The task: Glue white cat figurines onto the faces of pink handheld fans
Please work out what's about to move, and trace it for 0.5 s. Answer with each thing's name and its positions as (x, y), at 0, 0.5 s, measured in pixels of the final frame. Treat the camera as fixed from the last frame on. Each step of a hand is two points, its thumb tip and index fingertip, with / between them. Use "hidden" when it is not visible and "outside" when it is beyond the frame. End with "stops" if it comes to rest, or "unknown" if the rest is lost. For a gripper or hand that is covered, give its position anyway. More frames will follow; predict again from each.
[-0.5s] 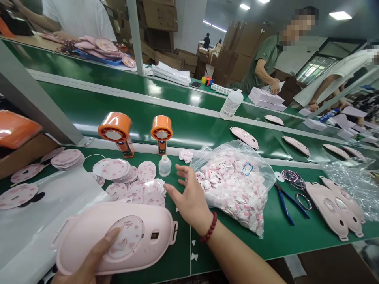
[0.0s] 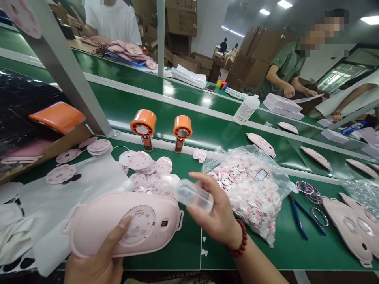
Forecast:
small clear glue bottle: (193, 196) (186, 238)
right hand: (187, 205)/(188, 179) (178, 249)/(178, 229)

